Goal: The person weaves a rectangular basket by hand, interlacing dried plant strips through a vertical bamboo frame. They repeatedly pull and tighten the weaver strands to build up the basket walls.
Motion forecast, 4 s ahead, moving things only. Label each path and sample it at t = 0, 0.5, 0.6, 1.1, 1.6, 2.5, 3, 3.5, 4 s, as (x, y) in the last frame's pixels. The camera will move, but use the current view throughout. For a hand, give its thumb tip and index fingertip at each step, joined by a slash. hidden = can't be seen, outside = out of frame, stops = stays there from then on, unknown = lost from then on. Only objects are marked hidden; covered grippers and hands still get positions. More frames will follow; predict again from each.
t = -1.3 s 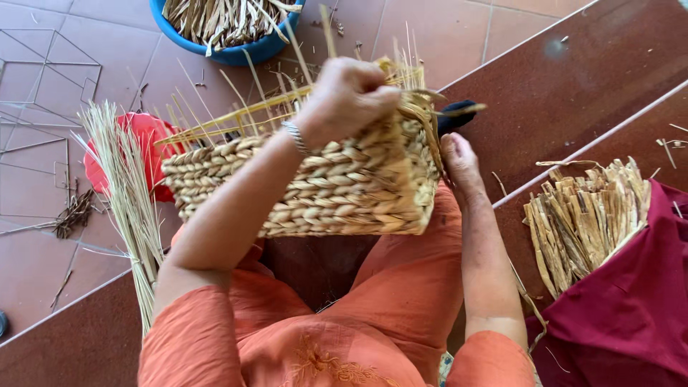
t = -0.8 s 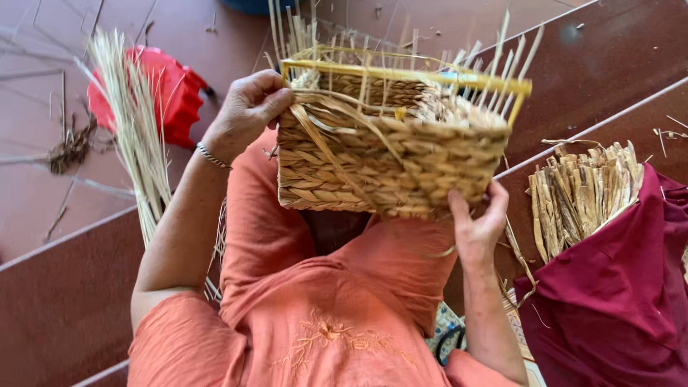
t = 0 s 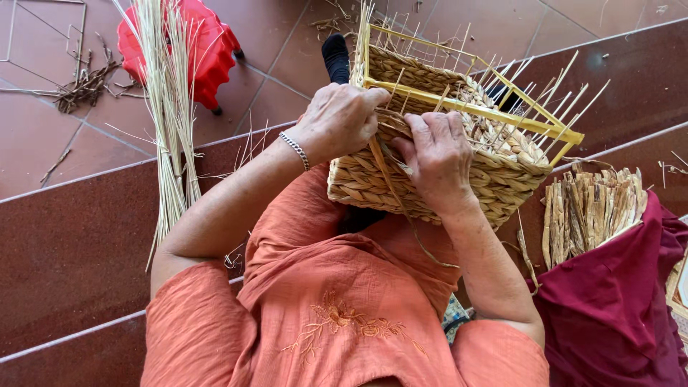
rectangular woven basket with yellow frame: (446, 140) (449, 137) (447, 137) (450, 137) (448, 134) (452, 135) (421, 146) (412, 145) (460, 135)
left hand: (370, 114)/(381, 98) (379, 126)/(395, 98) (380, 125)/(396, 98) (381, 127)/(397, 100) (390, 137)/(397, 117) (389, 106)/(386, 99) (344, 128)/(343, 121) (334, 133)/(331, 121) (378, 129)/(378, 121)
right hand: (396, 140)/(411, 117) (411, 135)/(415, 117) (405, 141)/(411, 117) (408, 128)/(412, 119) (408, 115)/(410, 116) (406, 139)/(428, 149) (543, 212)/(541, 213) (546, 206)/(553, 208) (522, 180)/(528, 181)

